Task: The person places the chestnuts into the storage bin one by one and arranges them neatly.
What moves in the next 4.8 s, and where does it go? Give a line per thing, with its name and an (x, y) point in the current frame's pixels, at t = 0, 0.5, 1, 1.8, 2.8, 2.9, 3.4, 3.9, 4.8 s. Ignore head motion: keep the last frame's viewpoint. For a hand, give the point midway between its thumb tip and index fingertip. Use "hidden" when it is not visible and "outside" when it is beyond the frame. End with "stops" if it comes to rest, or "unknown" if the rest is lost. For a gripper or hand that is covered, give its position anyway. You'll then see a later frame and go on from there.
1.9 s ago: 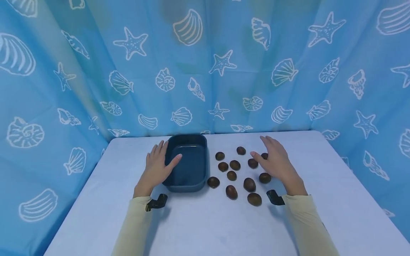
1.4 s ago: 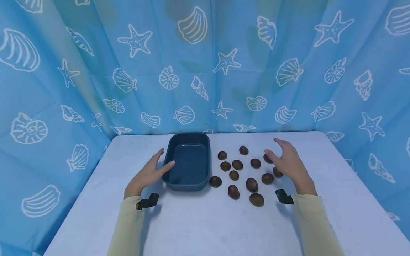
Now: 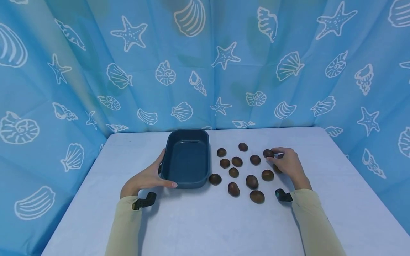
brown chestnut: (268, 154) (268, 153) (270, 154) (257, 147) (213, 149) (207, 150) (188, 157) (182, 163) (180, 171)
right hand: (270, 154) (269, 153) (271, 153) (260, 146) (217, 148) (212, 148) (193, 155) (187, 161) (185, 170)

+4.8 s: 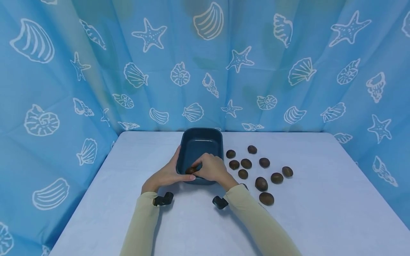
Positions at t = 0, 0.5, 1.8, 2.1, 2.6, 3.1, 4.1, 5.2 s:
brown chestnut: (265, 163) (265, 163) (265, 163) (265, 163) (265, 163) (265, 162) (265, 162) (255, 154)
right hand: (195, 170) (196, 171) (258, 144) (266, 146) (267, 154) (266, 159) (264, 163) (255, 154)

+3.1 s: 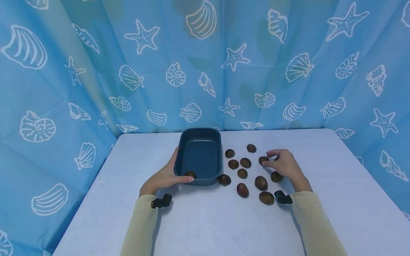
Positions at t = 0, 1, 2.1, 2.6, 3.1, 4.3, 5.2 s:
brown chestnut: (264, 161) (264, 161) (254, 154) (230, 149) (204, 152) (193, 163) (195, 167)
right hand: (265, 158) (263, 162) (254, 153) (232, 148) (206, 150) (196, 161) (197, 165)

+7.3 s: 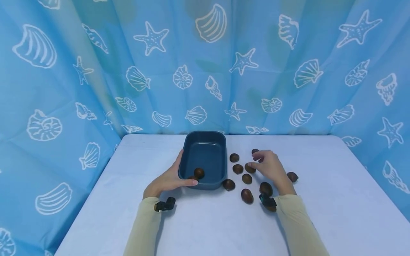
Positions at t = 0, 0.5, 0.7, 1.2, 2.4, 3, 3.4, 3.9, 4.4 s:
brown chestnut: (250, 168) (250, 167) (250, 167) (250, 167) (232, 157) (218, 164) (211, 169) (209, 173) (208, 176)
right hand: (252, 159) (252, 164) (251, 165) (252, 165) (235, 156) (221, 162) (213, 168) (211, 172) (210, 175)

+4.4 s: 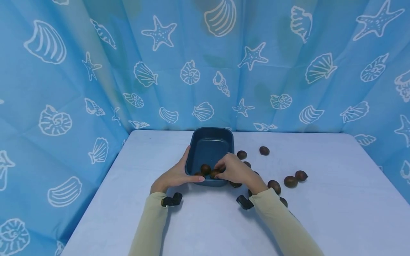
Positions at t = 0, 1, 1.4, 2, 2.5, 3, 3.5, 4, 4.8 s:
right hand: (217, 172) (215, 175) (217, 175) (236, 151) (249, 151) (249, 158) (246, 163) stops

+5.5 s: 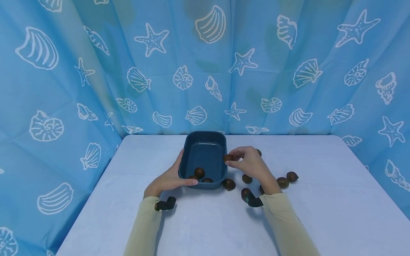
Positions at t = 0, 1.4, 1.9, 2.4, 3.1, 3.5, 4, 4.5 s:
brown chestnut: (228, 159) (211, 167) (210, 170) (210, 172) stops
right hand: (230, 158) (213, 166) (212, 169) (212, 171) (213, 172) (213, 172) (227, 154) (281, 148)

